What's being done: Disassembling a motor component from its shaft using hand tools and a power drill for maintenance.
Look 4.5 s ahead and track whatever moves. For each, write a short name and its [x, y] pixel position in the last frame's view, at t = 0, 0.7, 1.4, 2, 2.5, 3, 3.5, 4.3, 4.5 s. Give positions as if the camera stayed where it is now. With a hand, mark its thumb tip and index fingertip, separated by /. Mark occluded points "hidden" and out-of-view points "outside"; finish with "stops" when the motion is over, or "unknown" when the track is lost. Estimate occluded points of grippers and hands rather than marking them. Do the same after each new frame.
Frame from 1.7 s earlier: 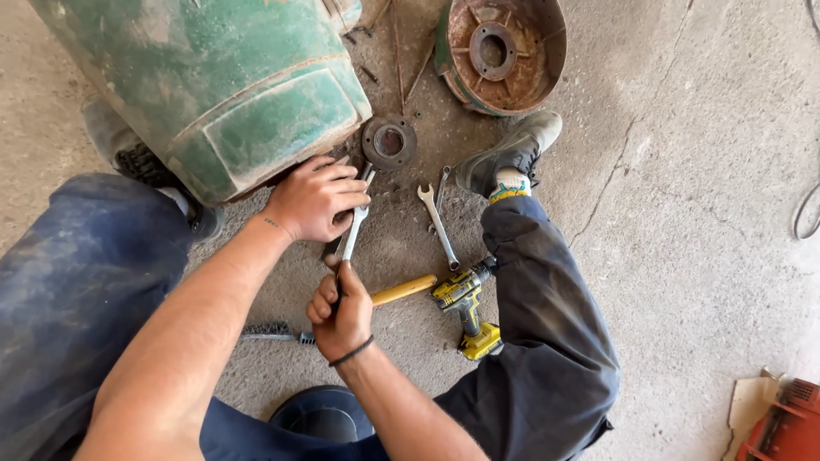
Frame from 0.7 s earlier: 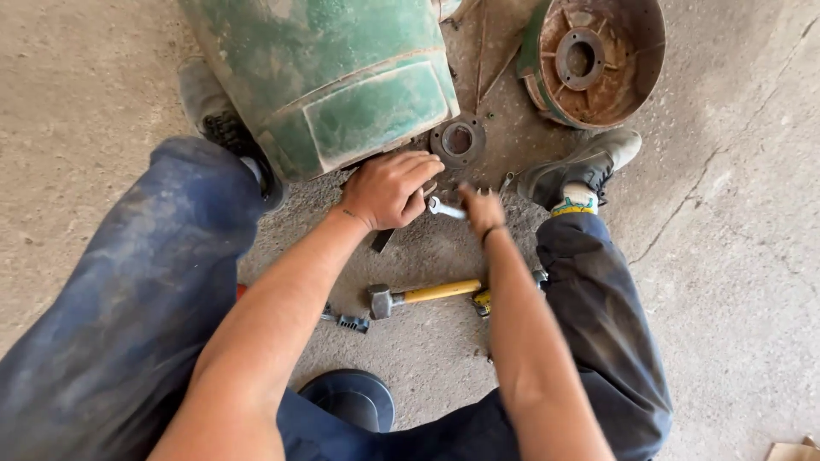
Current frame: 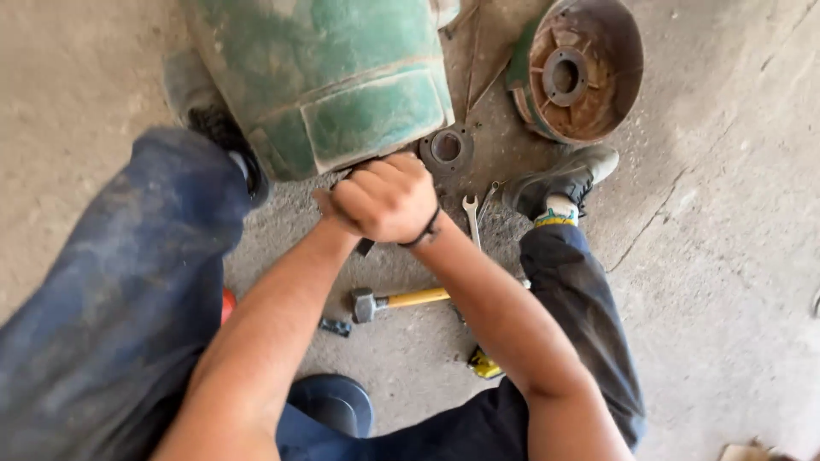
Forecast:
silver combination wrench: [439, 220] [428, 235] [413, 231] [417, 226] [437, 251] [451, 193] [448, 221] [417, 251] [420, 254]
left hand: [406, 173]/[403, 176] [413, 189]/[418, 183] [420, 188]/[429, 183] [428, 186]/[424, 180] [427, 183]/[423, 180] [415, 184]/[418, 180] stops
right hand: [424, 160]/[433, 165] [421, 241]/[407, 257] [340, 258]/[353, 261] [348, 246]/[358, 251] [444, 287]/[439, 259] [509, 136]/[485, 159] [440, 199]/[439, 217] [363, 317]/[384, 308] [376, 314]/[395, 310]

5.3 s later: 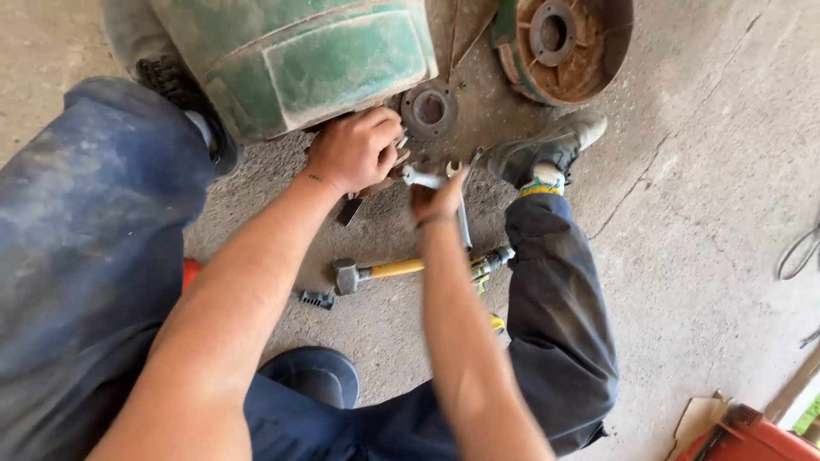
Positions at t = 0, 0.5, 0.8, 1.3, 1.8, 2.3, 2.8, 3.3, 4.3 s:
silver combination wrench: [429, 181] [423, 188] [416, 195] [438, 243] [389, 205] [389, 205] [440, 192] [461, 135] [435, 135]
right hand: [470, 163]/[449, 166] [467, 124]/[437, 155] [409, 211]/[397, 216] [426, 253]/[430, 248] [334, 249]/[356, 233] [329, 249]/[354, 234] [478, 188]/[454, 179] [494, 88]/[489, 93] [424, 113]/[430, 139]

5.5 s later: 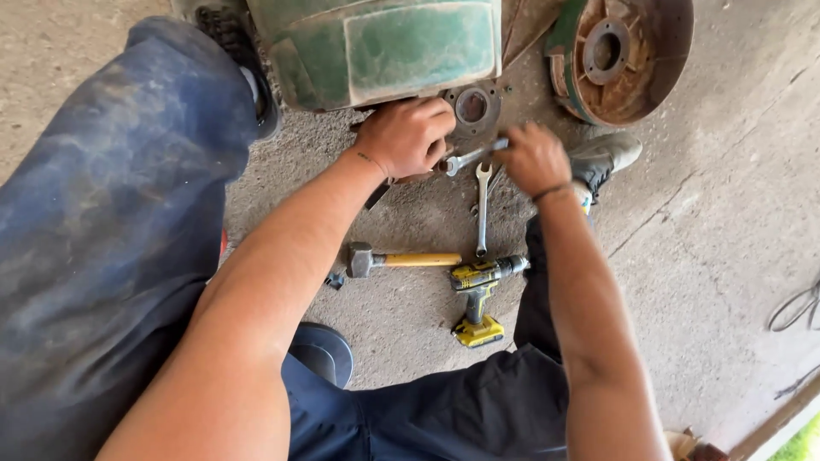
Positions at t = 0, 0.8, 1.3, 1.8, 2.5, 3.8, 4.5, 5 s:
silver combination wrench: [474, 155] [485, 171] [467, 159] [467, 170] [475, 166] [421, 229] [346, 376] [354, 381]
left hand: [441, 137]/[441, 134] [442, 129]/[446, 130] [441, 127]/[443, 128] [434, 124]/[440, 128] [435, 122]/[446, 128] [399, 236]/[407, 214] [321, 378]/[308, 371] [331, 381]/[313, 375]
right hand: [503, 146]/[497, 155] [488, 189]/[491, 171] [480, 155]/[478, 159] [480, 160]/[491, 170] [495, 184]/[500, 173] [441, 218]/[435, 222] [434, 161]/[449, 160] [438, 153]/[449, 169]

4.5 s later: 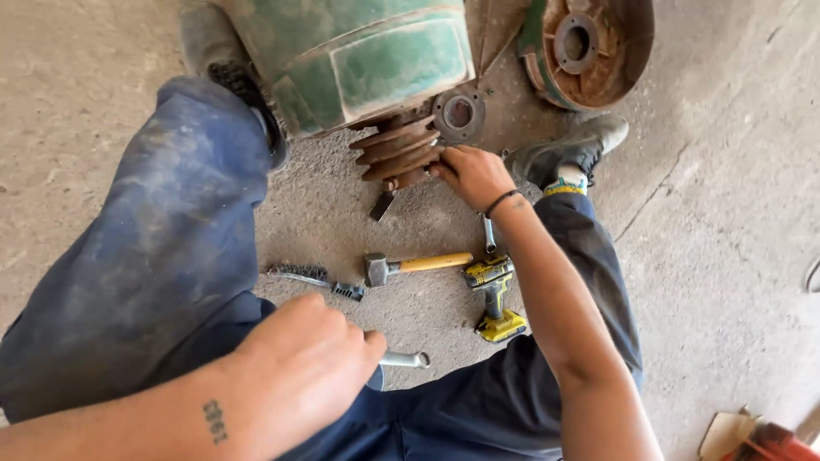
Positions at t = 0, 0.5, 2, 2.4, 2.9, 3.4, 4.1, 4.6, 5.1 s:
silver combination wrench: [381, 357] [388, 363] [394, 365] [390, 365] [394, 369] [388, 377] [390, 373] stops
left hand: [359, 361]/[346, 357] [368, 365]/[351, 362] [367, 371]/[356, 362] [374, 366]/[360, 364] [371, 368]/[351, 375] [364, 381]/[349, 378] [364, 378]/[349, 377] [359, 382]/[344, 376] [354, 381]/[342, 375]
right hand: [436, 166]/[449, 163] [438, 157]/[451, 172] [440, 155]/[460, 174] [441, 156]/[439, 141] [433, 156]/[455, 168] [453, 156]/[454, 151] [455, 159]/[457, 154] [443, 167]/[454, 160] [437, 162]/[448, 160]

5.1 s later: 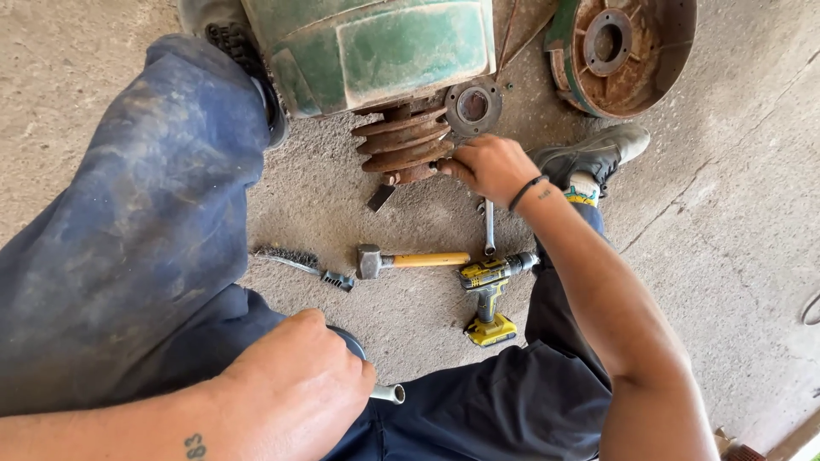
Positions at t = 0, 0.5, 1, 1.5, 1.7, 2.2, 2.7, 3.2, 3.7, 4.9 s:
silver combination wrench: [372, 389] [374, 389] [376, 390] [374, 396] [373, 392] [372, 394] [366, 382] [356, 274] [373, 198] [349, 178]
small rusty bolt: [437, 165] [441, 163] [441, 161] [441, 170] [442, 168] [445, 169] [495, 143] [539, 91] stops
left hand: [339, 398]/[327, 390] [343, 392]/[330, 386] [344, 392]/[330, 387] [344, 394]/[329, 391] [344, 394]/[327, 390] [343, 393]/[325, 392] [335, 376]/[318, 373] [335, 264]/[341, 261] [376, 194]/[373, 186] [357, 184]/[360, 175]
right hand: [446, 165]/[458, 164] [445, 159]/[464, 172] [446, 157]/[468, 173] [452, 161]/[472, 176] [459, 171]/[462, 159] [454, 184]/[457, 153] [506, 146]/[505, 150] [400, 234]/[391, 223] [346, 210]/[339, 209] [375, 231]/[372, 220]

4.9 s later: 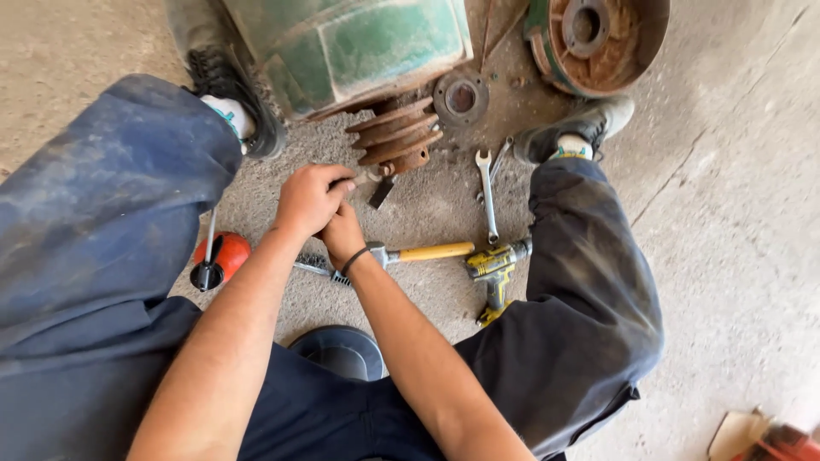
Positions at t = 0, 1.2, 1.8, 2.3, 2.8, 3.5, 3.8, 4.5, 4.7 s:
silver combination wrench: [343, 183] [358, 176] [350, 173] [362, 211] [436, 204] [365, 204] [377, 206] [383, 204] [384, 200]
small rusty bolt: [386, 169] [386, 171] [387, 162] [384, 173] [400, 171] [401, 162] [392, 167] [391, 169] [398, 171]
left hand: [349, 187]/[352, 179] [360, 169]/[357, 179] [363, 166]/[346, 177] [369, 190]/[363, 208] [428, 188]/[448, 209] [356, 189]/[364, 204] [380, 201]/[378, 210] [387, 199]/[388, 205] [398, 198]/[390, 201]
right hand: [374, 233]/[372, 224] [399, 265]/[395, 257] [333, 205]/[335, 206] [350, 213]/[350, 217] [442, 218]/[451, 224] [351, 228]/[358, 211] [342, 238]/[344, 230] [360, 231]/[359, 230] [358, 227]/[354, 225]

